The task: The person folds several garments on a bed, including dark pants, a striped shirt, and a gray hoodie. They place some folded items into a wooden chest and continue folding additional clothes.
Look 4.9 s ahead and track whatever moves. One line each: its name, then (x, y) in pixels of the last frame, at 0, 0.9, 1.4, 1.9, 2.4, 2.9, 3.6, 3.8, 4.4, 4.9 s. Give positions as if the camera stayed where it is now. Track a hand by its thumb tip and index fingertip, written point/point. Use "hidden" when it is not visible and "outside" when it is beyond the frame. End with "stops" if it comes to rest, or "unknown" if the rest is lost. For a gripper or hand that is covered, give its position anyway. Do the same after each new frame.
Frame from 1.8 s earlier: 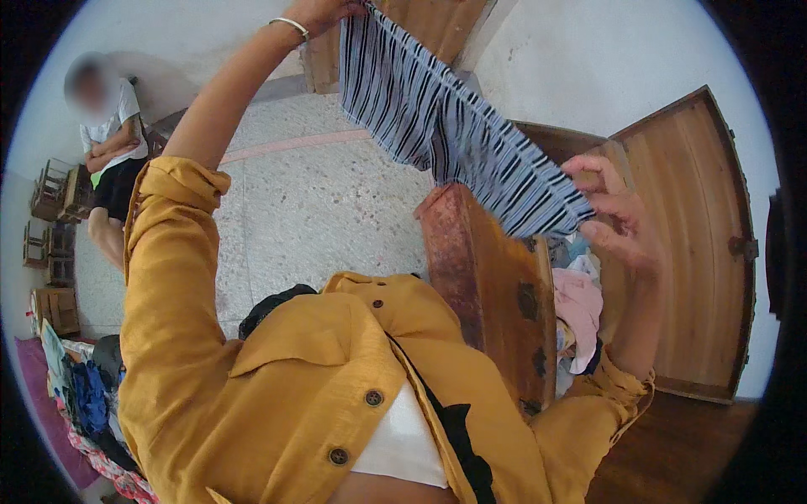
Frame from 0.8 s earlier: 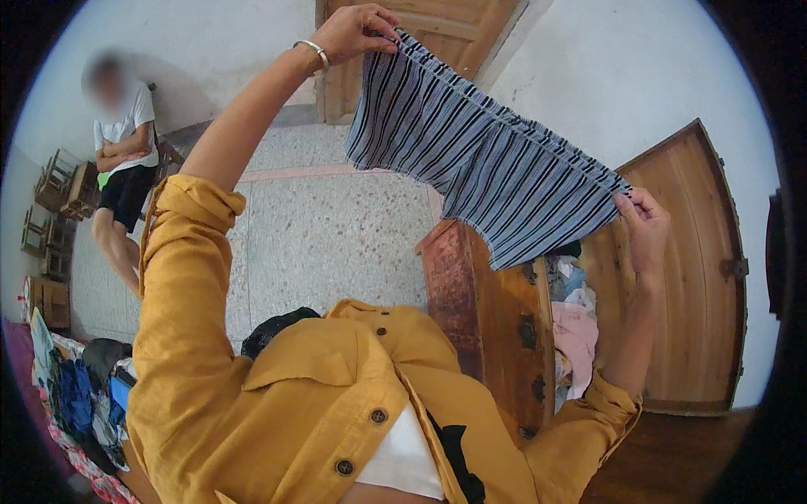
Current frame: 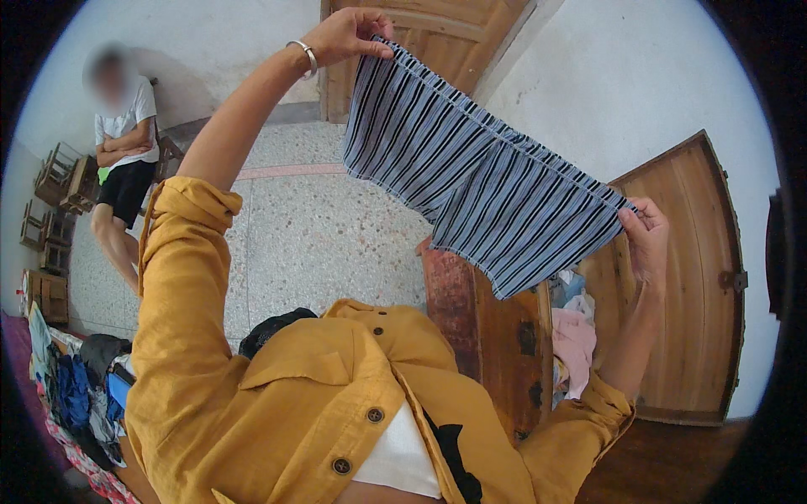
blue-gray striped shorts: (477, 176) (480, 226) (522, 208) (500, 169) (495, 212) (480, 273) (601, 358) (562, 380) (580, 381) (583, 370)
left hand: (391, 53)/(386, 45) (544, 148)/(536, 164) (475, 220)/(491, 191) (506, 119)/(511, 102) (484, 159)/(497, 146) (498, 226)/(509, 214) (522, 255)/(525, 248) (513, 250)/(514, 244) (521, 259)/(522, 254) (516, 268)/(517, 264)
right hand: (622, 212)/(625, 211) (532, 159)/(538, 147) (571, 181)/(575, 167) (589, 191)/(592, 179) (558, 228)/(554, 214) (497, 288)/(495, 277) (656, 394)/(655, 387) (609, 415)/(607, 416) (627, 393)/(630, 397) (566, 373)/(572, 367)

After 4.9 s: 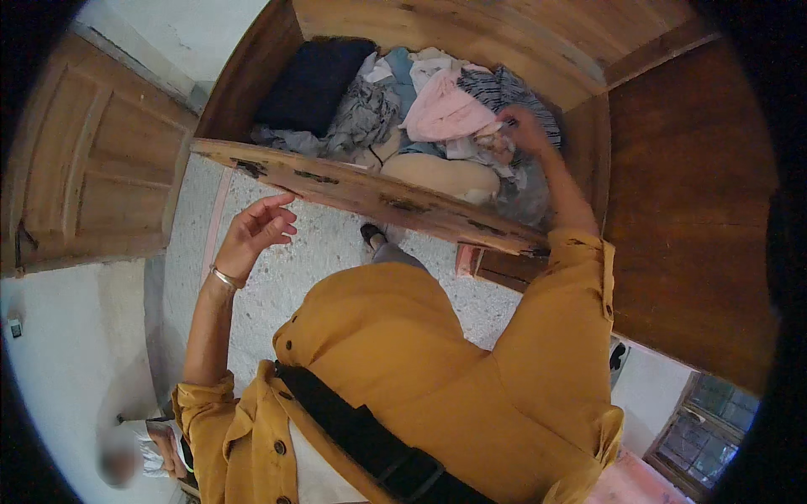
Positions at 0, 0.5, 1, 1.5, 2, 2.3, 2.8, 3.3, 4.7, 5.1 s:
left hand: (284, 220)/(290, 200) (278, 224)/(284, 206) (312, 219)/(316, 201) (344, 231)/(349, 213) (401, 262)/(401, 238) (401, 273)/(392, 253) (399, 397)/(380, 390) (467, 428)/(464, 418) (469, 481)/(468, 478) (476, 491)/(477, 487)
right hand: (500, 133)/(498, 120) (507, 125)/(505, 117) (476, 127)/(480, 95) (478, 130)/(483, 110) (292, 142)/(279, 138) (357, 366)/(335, 387) (463, 497)/outside outside outside (494, 501)/(494, 498)

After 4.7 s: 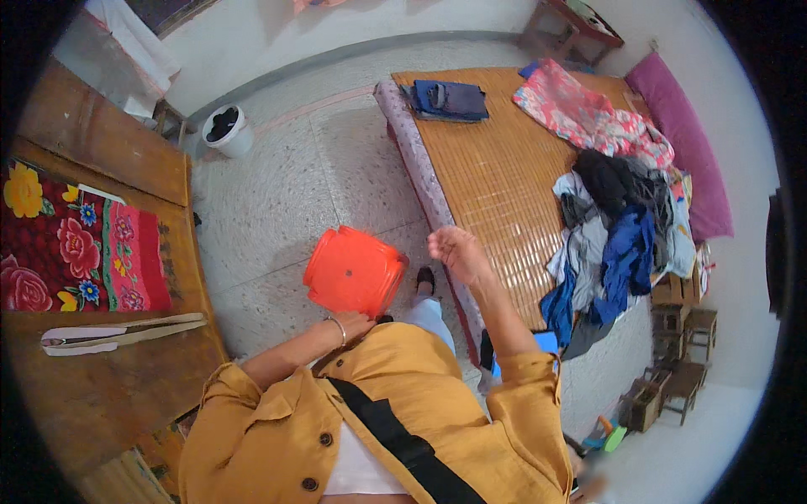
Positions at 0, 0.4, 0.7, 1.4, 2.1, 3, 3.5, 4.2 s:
stack of folded navy and gray clothes: (449, 101) (449, 101) (449, 101) (447, 106) (418, 209) (260, 484) outside outside
left hand: (365, 332)/(368, 326) (373, 312)/(377, 300) (392, 316)/(394, 301) (426, 301)/(418, 285) (409, 347)/(398, 329) (333, 469)/(318, 466) (297, 499)/(287, 498) outside
right hand: (445, 230)/(439, 235) (457, 144)/(451, 149) (458, 120)/(454, 134) (454, 108)/(450, 111) (422, 206)/(420, 186) (255, 476)/(242, 475) outside outside

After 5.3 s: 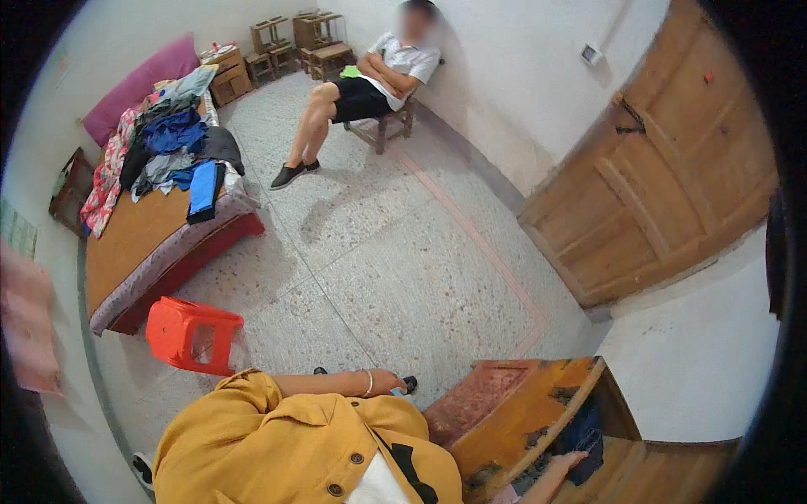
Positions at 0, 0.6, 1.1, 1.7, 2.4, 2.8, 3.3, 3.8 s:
stack of folded navy and gray clothes: (580, 444) (550, 469) hidden hidden hidden hidden hidden hidden
left hand: (392, 400)/(405, 388) (283, 392)/(289, 384) (259, 374)/(259, 368) (246, 337)/(246, 334) (196, 320)/(198, 321) (180, 292)/(182, 294) (171, 272)/(172, 276) (154, 279)/(155, 283)
right hand: (598, 444)/(594, 444) (389, 309)/(390, 304) (300, 263)/(302, 266) (218, 265)/(219, 269) (262, 262)/(264, 268) (225, 233)/(231, 235) (192, 221)/(195, 222) (177, 235)/(180, 237)

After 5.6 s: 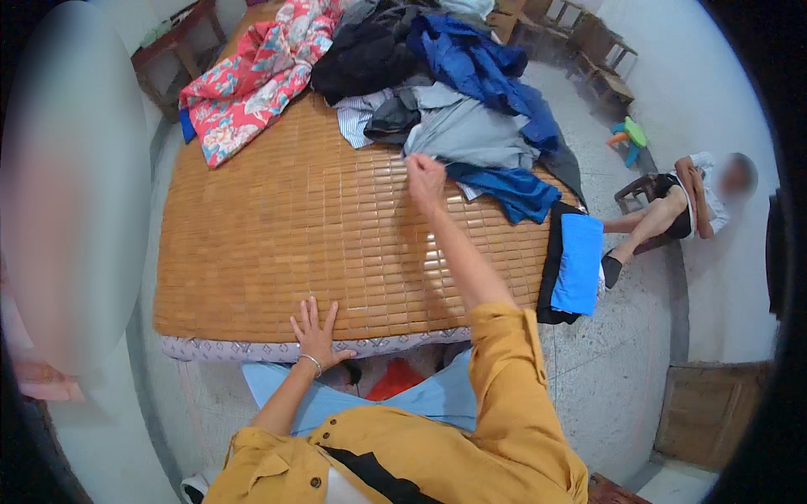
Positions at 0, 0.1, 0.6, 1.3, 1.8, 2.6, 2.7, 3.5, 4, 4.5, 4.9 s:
gray hoodie: (464, 132) (465, 141) (397, 294) (393, 270) (374, 277) (342, 265) (336, 219) (358, 276) (347, 275) (363, 288) (327, 302)
left hand: (354, 356)/(334, 304) (355, 353)/(335, 301) (343, 339)/(328, 301) (338, 340)/(336, 320) (280, 303)/(287, 292) (198, 237)/(218, 233) (146, 205)/(163, 192) (255, 332)/(259, 325) (247, 294)/(235, 288) (243, 301)/(240, 290) (199, 294)/(182, 284)
right hand: (417, 156)/(415, 159) (394, 183)/(390, 185) (316, 418)/(316, 418) (292, 311)/(282, 295) (445, 267)/(448, 264) (473, 203)/(475, 208) (521, 128)/(518, 127) (464, 325)/(463, 322) (446, 306)/(453, 299) (510, 312)/(507, 311) (462, 338)/(468, 342)

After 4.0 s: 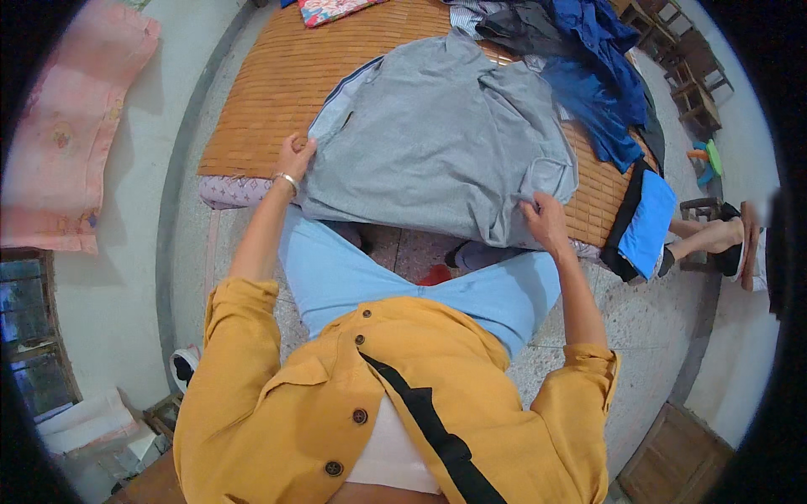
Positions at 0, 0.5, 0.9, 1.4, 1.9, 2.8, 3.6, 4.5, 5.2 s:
gray hoodie: (431, 141) (446, 157) (406, 157) (411, 153) (409, 162) (413, 161) (405, 165) (408, 164) (406, 145)
left hand: (315, 143)/(302, 139) (310, 147)/(308, 138) (262, 133)/(247, 121) (373, 142)/(372, 120) (415, 126)/(417, 92) (311, 41)/(315, 40) (380, 183)/(377, 161) (466, 221)/(469, 206) (352, 48)/(355, 26)
right hand: (522, 201)/(530, 200) (578, 236)/(574, 236) (531, 240)/(535, 248) (518, 155)/(526, 159) (574, 188)/(566, 186) (500, 245)/(493, 242) (512, 194)/(519, 188) (468, 237)/(476, 228) (432, 214)/(435, 194)

